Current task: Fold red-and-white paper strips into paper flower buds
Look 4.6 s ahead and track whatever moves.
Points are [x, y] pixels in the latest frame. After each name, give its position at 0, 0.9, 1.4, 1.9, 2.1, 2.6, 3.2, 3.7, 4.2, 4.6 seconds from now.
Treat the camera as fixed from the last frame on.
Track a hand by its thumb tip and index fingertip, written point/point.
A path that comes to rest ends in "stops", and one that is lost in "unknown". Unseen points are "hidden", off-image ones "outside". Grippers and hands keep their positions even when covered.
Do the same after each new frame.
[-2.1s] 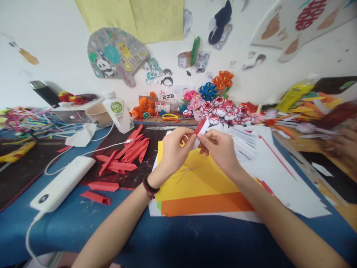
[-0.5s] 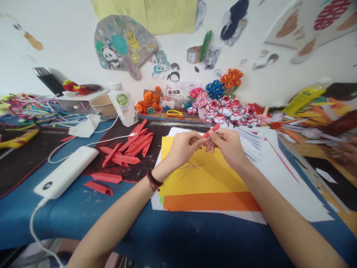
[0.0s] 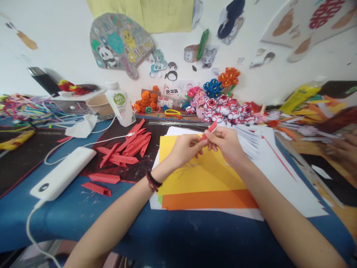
bundle of red-and-white folded paper strips: [209, 132] [246, 117] [222, 124] [222, 125] [223, 124] [223, 125] [203, 138] [203, 139] [203, 133] [206, 117]
left hand: [208, 142]/[205, 150] [224, 166]/[228, 161] [204, 139]/[210, 128] [201, 139]/[210, 130] [202, 141]/[213, 131] [205, 143]/[219, 136] [207, 139]/[201, 138] [205, 143]/[200, 143] [198, 139]/[197, 138] [157, 129]/[152, 137]
right hand: [203, 131]/[207, 140] [247, 106]/[249, 120] [219, 120]/[220, 128] [220, 122]/[220, 129] [222, 121]/[222, 130] [224, 122]/[228, 129] [200, 140]/[207, 138] [200, 141]/[207, 140] [200, 131]/[204, 132] [203, 114]/[208, 118]

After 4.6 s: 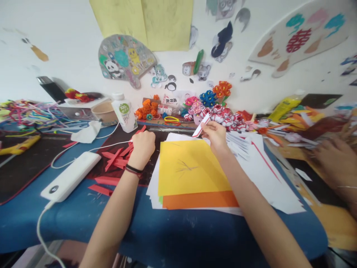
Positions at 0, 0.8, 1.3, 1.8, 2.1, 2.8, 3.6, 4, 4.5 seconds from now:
bundle of red-and-white folded paper strips: [202, 126] [189, 142] [191, 140] [191, 140] [190, 141] [191, 139] [190, 142] [191, 142] [193, 138]
left hand: [158, 136]/[154, 143] [191, 133]/[184, 135] [191, 135]/[190, 135] [195, 135]/[189, 136] [193, 134]/[189, 137] [192, 137]/[192, 136] [186, 142]/[195, 130] [186, 143]/[194, 132] [190, 141]/[193, 132]
right hand: [199, 123]/[204, 126] [188, 140]/[191, 141] [188, 139]/[195, 140] [190, 138]/[195, 141] [187, 140]/[193, 142] [190, 135]/[192, 139] [187, 139]/[188, 139] [188, 140]/[187, 141] [189, 135]/[190, 139]

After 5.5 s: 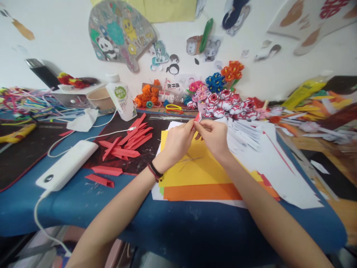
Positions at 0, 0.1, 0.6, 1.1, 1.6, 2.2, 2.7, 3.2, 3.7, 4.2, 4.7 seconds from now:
bundle of red-and-white folded paper strips: [197, 121] [198, 121] [198, 122] [198, 123] [203, 124] [200, 124] [202, 123] [203, 123] [272, 105] [271, 103] [216, 118]
left hand: [195, 128]/[194, 127] [196, 128]/[195, 127] [196, 130]/[194, 129] [198, 133]/[198, 134] [199, 135]/[199, 139] [200, 132]/[197, 132] [201, 132]/[198, 140] [193, 134]/[198, 134] [215, 136]/[222, 137] [241, 133]/[236, 134] [203, 125]/[198, 126]
right hand: [192, 122]/[194, 130] [193, 122]/[194, 129] [193, 123]/[194, 130] [194, 121]/[197, 128] [195, 125]/[206, 131] [197, 122]/[201, 131] [195, 120]/[195, 130] [200, 116]/[195, 125] [293, 82]/[266, 97] [292, 80]/[265, 97] [214, 109]/[209, 120]

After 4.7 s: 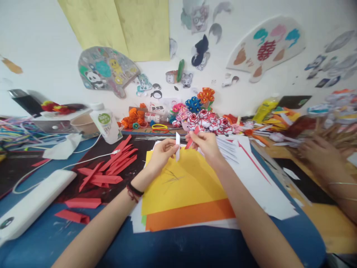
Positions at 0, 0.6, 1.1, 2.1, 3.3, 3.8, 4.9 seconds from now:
bundle of red-and-white folded paper strips: [192, 138] [178, 147] [178, 148] [179, 146] [175, 150] [172, 156] [215, 124]
white folded paper strip: [177, 146] [174, 151] [173, 152] [173, 150] hidden hidden hidden
left hand: [181, 145]/[178, 145] [144, 147]/[146, 150] [135, 146]/[138, 148] [174, 145]/[173, 147] [171, 144]/[167, 145] [167, 138]/[164, 145] [182, 156]/[187, 154]
right hand: [189, 131]/[188, 139] [169, 146]/[176, 152] [168, 146]/[175, 153] [170, 144]/[176, 150] [166, 150]/[173, 156] [165, 158]/[170, 162] [211, 117]/[212, 129]

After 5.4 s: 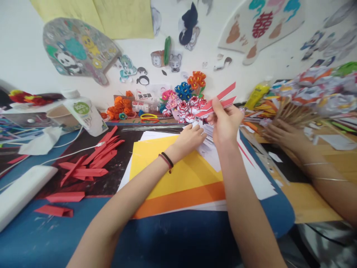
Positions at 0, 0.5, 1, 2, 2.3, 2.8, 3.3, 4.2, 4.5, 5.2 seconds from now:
bundle of red-and-white folded paper strips: [216, 106] [207, 108] [157, 137] [155, 138] [154, 139] [151, 142] [153, 141] [154, 143] [157, 141] [156, 143]
white folded paper strip: hidden [176, 127] [150, 133] [149, 132] hidden hidden hidden hidden hidden hidden
left hand: [201, 137]/[200, 139] [172, 133]/[172, 137] [149, 141]/[152, 140] [149, 142]/[154, 136] [147, 140]/[152, 134] [146, 141]/[145, 146] [149, 138]/[154, 143] [153, 142]/[153, 143] [157, 145]/[157, 140] [120, 141]/[116, 148]
right hand: [217, 92]/[212, 110] [201, 98]/[203, 116] [145, 140]/[156, 145] [146, 141]/[157, 146] [144, 143]/[156, 150] [150, 149]/[156, 157] [149, 145]/[154, 153] [143, 147]/[157, 153] [146, 144]/[160, 148] [147, 143]/[159, 149]

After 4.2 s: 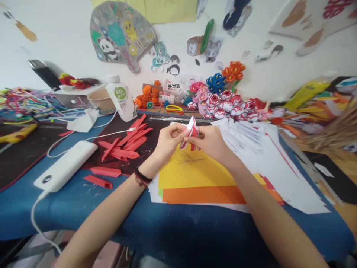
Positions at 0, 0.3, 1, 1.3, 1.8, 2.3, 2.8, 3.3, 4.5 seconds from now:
red folded paper strip: hidden hidden [142, 119] [157, 120] [183, 133] [187, 138] [190, 140] [190, 139] hidden
left hand: [194, 131]/[188, 133] [196, 135]/[193, 130] [151, 128]/[148, 133] [158, 123]/[158, 126] [191, 130]/[189, 130] [194, 135]/[190, 135] [195, 136]/[194, 138] [196, 136]/[193, 138] [193, 129]/[190, 134]
right hand: [182, 136]/[190, 143] [184, 133]/[194, 139] [186, 132]/[194, 140] [186, 131]/[195, 139] [182, 135]/[188, 142] [182, 138]/[192, 145] [188, 130]/[195, 138] [191, 133]/[193, 141] [188, 137]/[189, 146]

